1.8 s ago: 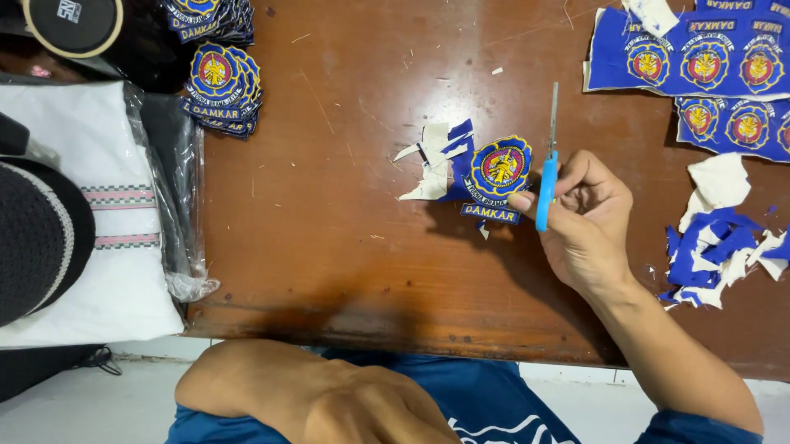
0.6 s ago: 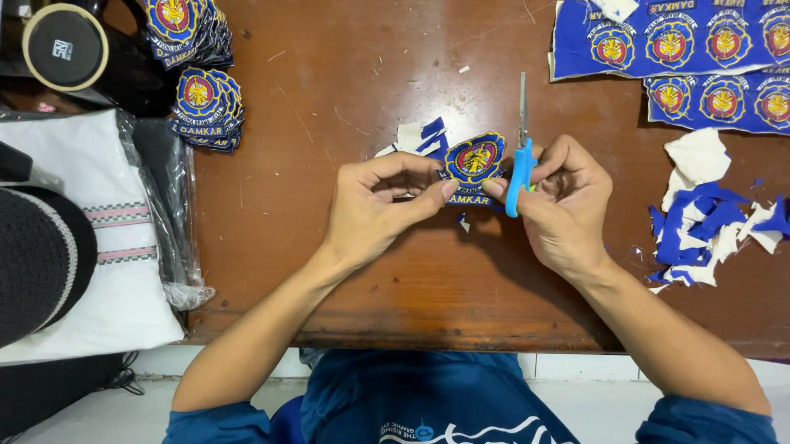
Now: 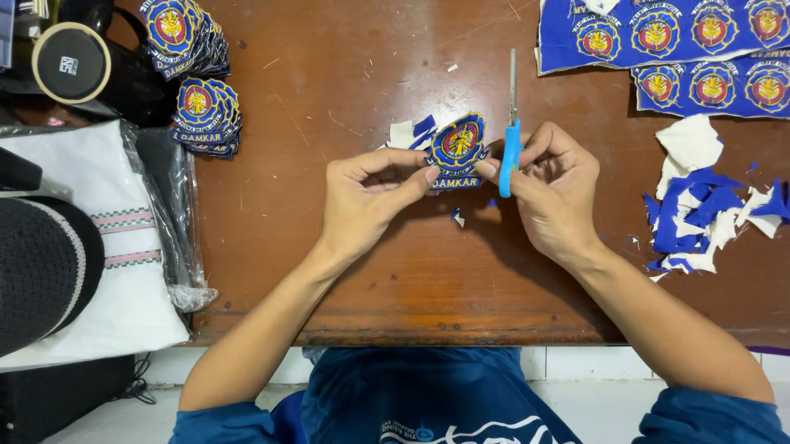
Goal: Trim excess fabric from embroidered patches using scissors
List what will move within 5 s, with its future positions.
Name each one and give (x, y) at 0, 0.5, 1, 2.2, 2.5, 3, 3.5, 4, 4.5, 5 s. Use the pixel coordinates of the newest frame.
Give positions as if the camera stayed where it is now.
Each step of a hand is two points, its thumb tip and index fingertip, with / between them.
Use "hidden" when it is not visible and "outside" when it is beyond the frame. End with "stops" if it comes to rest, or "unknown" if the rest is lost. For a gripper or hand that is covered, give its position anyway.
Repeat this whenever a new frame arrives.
blue-handled scissors: (512, 130) (454, 202) (454, 190) (504, 138) (499, 139) (496, 151) (494, 154) (490, 157) (491, 156) (501, 151)
embroidered DAMKAR patch: (457, 152) (426, 113) (429, 120) (459, 151) (457, 159) (451, 173) (449, 180) (445, 184) (445, 183) (422, 157)
left hand: (434, 174)/(433, 160) (402, 138)/(401, 127) (409, 149)/(404, 136) (440, 173)/(438, 162) (452, 189)/(451, 180) (450, 195)/(443, 201) (456, 204)/(450, 209) (448, 206)/(442, 206) (450, 205)/(444, 208) (434, 169)/(426, 159)
right hand: (484, 168)/(526, 171) (465, 247)/(476, 246) (468, 228)/(475, 238) (479, 171)/(516, 179) (480, 173)/(523, 178) (491, 186)/(529, 183) (492, 190)/(528, 186) (487, 192)/(523, 186) (490, 192)/(524, 187) (468, 197)/(498, 199)

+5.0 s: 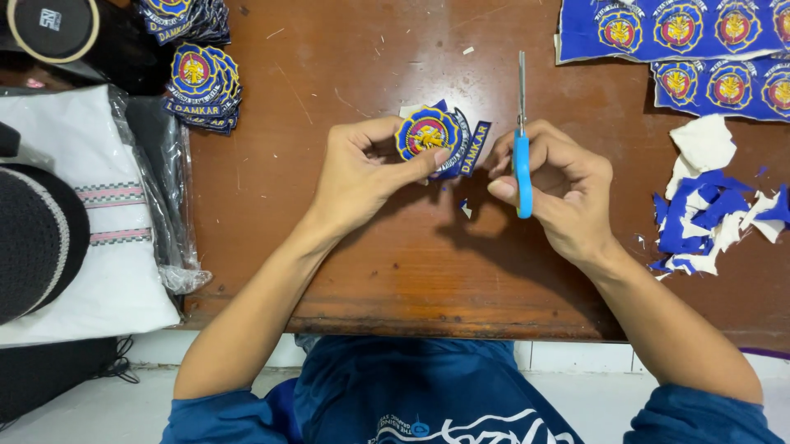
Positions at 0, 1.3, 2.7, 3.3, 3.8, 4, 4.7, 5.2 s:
blue-handled scissors: (521, 138) (477, 179) (477, 180) (470, 177) (464, 174) (462, 174) (466, 173) (457, 176)
embroidered DAMKAR patch: (438, 141) (410, 124) (404, 135) (401, 127) (401, 116) stops
left hand: (451, 154)/(442, 143) (428, 140)/(412, 109) (417, 145)/(417, 111) (413, 139)/(409, 105) (418, 132)/(405, 104) (420, 127)/(407, 107) (418, 123)/(411, 108) (413, 118)/(403, 113)
right hand: (484, 185)/(514, 188) (508, 214)/(496, 245) (504, 215)/(502, 244) (489, 213)/(491, 233) (479, 212)/(478, 228) (477, 212)/(472, 228) (484, 208)/(480, 227) (458, 220)/(452, 211)

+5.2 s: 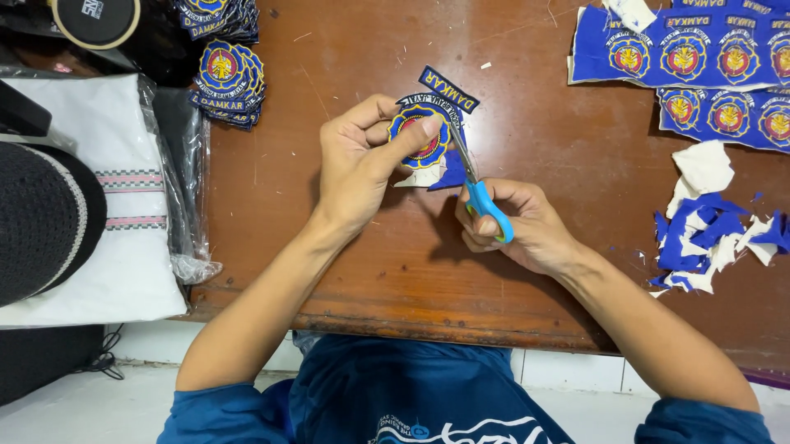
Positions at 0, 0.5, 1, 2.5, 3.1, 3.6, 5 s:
embroidered DAMKAR patch: (427, 121) (426, 120) (428, 125) (427, 130) (428, 130) (426, 131) (426, 150)
left hand: (437, 124)/(425, 119) (438, 119)/(426, 116) (438, 126)/(425, 118) (436, 131)/(430, 120) (439, 125)/(425, 123) (416, 108)/(427, 111) (423, 135)/(409, 159)
right hand: (472, 224)/(465, 216) (471, 225)/(459, 209) (478, 225)/(474, 224) (478, 220)/(474, 228) (461, 228)/(449, 204) (460, 234)/(450, 207) (487, 236)/(471, 225)

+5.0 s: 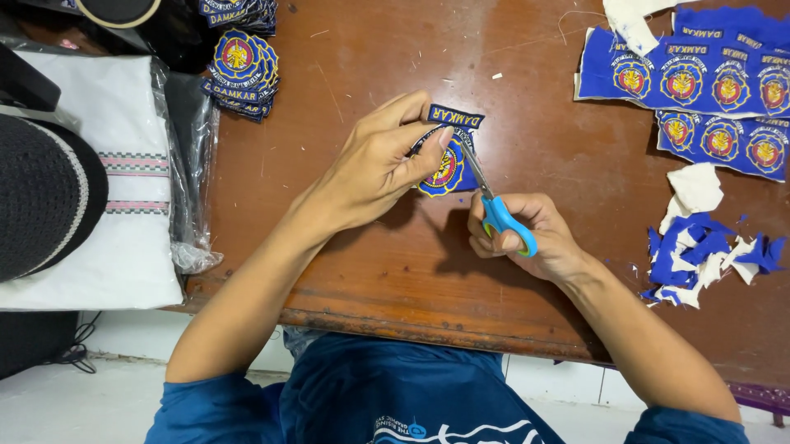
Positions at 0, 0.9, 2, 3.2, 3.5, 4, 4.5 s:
embroidered DAMKAR patch: (444, 153) (440, 145) (442, 151) (449, 132) (450, 134) (450, 136) (447, 142)
left hand: (444, 137)/(425, 161) (446, 149)/(413, 150) (455, 124)/(462, 168) (447, 125)/(454, 132) (446, 126)/(453, 133) (447, 128)/(451, 134) (448, 123)/(455, 129)
right hand: (496, 240)/(479, 230) (503, 243)/(498, 244) (479, 237)/(463, 219) (506, 229)/(495, 240) (502, 227)/(489, 231) (499, 222)/(492, 237) (485, 224)/(469, 215)

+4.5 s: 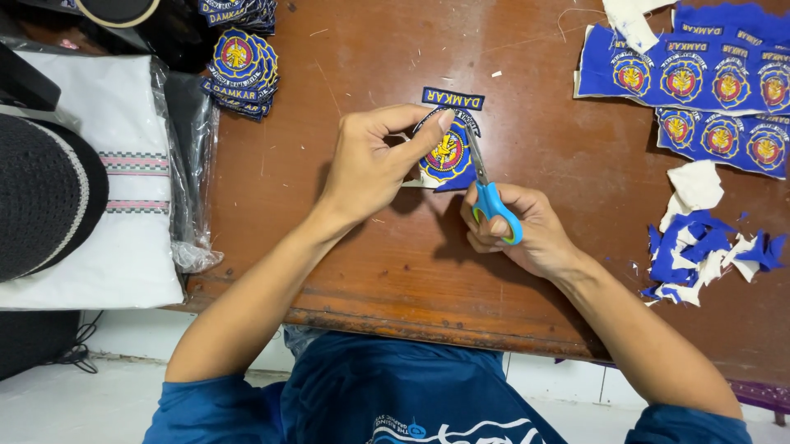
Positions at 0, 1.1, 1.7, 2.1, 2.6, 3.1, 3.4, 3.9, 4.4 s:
blue-handled scissors: (483, 184) (492, 188) (489, 185) (496, 183) (489, 184) (550, 144) (540, 150) (535, 151) (528, 153)
embroidered DAMKAR patch: (447, 139) (452, 136) (452, 138) (452, 136) (445, 142) (469, 157) (485, 178) (493, 176) (486, 185)
left hand: (448, 121)/(455, 126) (448, 120)/(459, 120) (449, 123)/(461, 131) (450, 127)/(457, 133) (447, 130)/(452, 143) (472, 143)/(480, 143) (494, 168)/(485, 130) (497, 179)/(506, 175) (489, 170)/(491, 171)
right hand: (485, 221)/(469, 213) (490, 227)/(497, 231) (486, 224)/(498, 229) (501, 220)/(508, 230) (491, 220)/(499, 224) (520, 179)/(542, 195) (509, 181)/(544, 200) (504, 183)/(540, 200) (499, 185)/(532, 197)

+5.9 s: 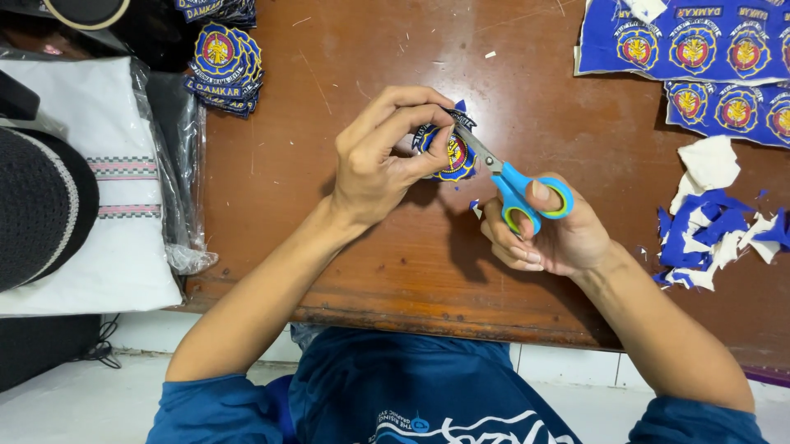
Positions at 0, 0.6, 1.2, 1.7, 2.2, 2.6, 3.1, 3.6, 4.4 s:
blue-handled scissors: (500, 171) (516, 158) (535, 125) (518, 134) (527, 159) (514, 154) (500, 150) (496, 147) (519, 125)
embroidered DAMKAR patch: (451, 147) (454, 143) (489, 161) (466, 154) (439, 127) (425, 117) (423, 125) (422, 130) (469, 152)
left hand: (448, 126)/(448, 123) (448, 124)/(449, 117) (428, 106)/(438, 126) (475, 154)/(443, 99) (439, 122)/(427, 116) (440, 125)/(446, 95) (437, 133)/(449, 96) (430, 136)/(447, 97) (477, 170)/(463, 156)
right hand: (534, 188)/(521, 242) (522, 194)/(528, 223) (504, 155)/(543, 180) (491, 176)/(521, 188) (530, 193)/(550, 181) (526, 169)/(539, 158) (511, 170)/(552, 159) (518, 161)/(549, 161) (506, 169)/(541, 160)

